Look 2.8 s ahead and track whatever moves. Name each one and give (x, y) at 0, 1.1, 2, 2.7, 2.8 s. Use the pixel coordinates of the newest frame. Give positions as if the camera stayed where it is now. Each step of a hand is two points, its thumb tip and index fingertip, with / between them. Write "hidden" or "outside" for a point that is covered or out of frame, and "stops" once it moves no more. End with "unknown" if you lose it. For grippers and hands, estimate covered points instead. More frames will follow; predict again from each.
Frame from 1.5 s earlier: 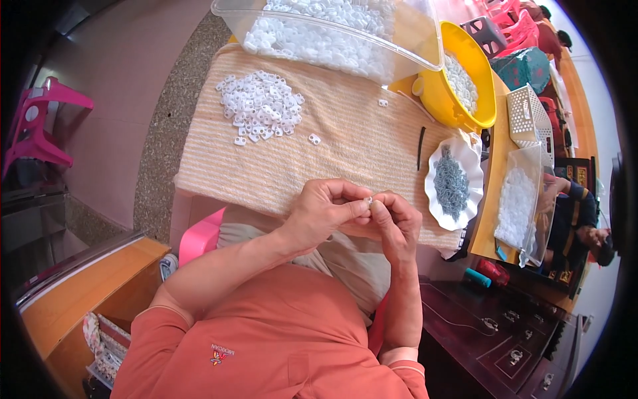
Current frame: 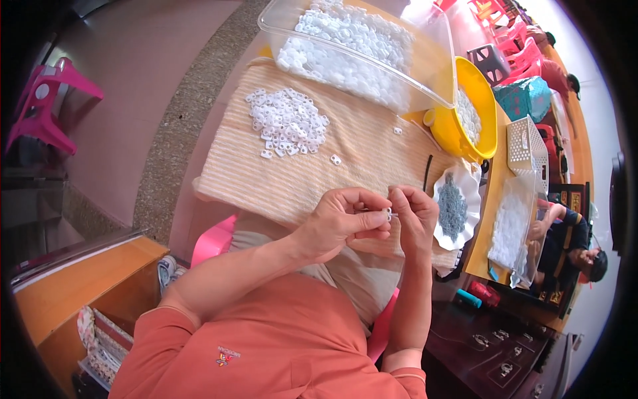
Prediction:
small white plastic piece with pin: (388, 213) (391, 228) (390, 231) hidden hidden
left hand: (380, 212)/(387, 204) (384, 225)/(391, 220) (383, 232)/(390, 226) (375, 216)/(381, 208) (374, 216)/(381, 208)
right hand: (393, 193)/(390, 194) (400, 133)/(399, 126) (367, 122)/(364, 111) (338, 66)/(319, 29) (334, 65)/(316, 28)

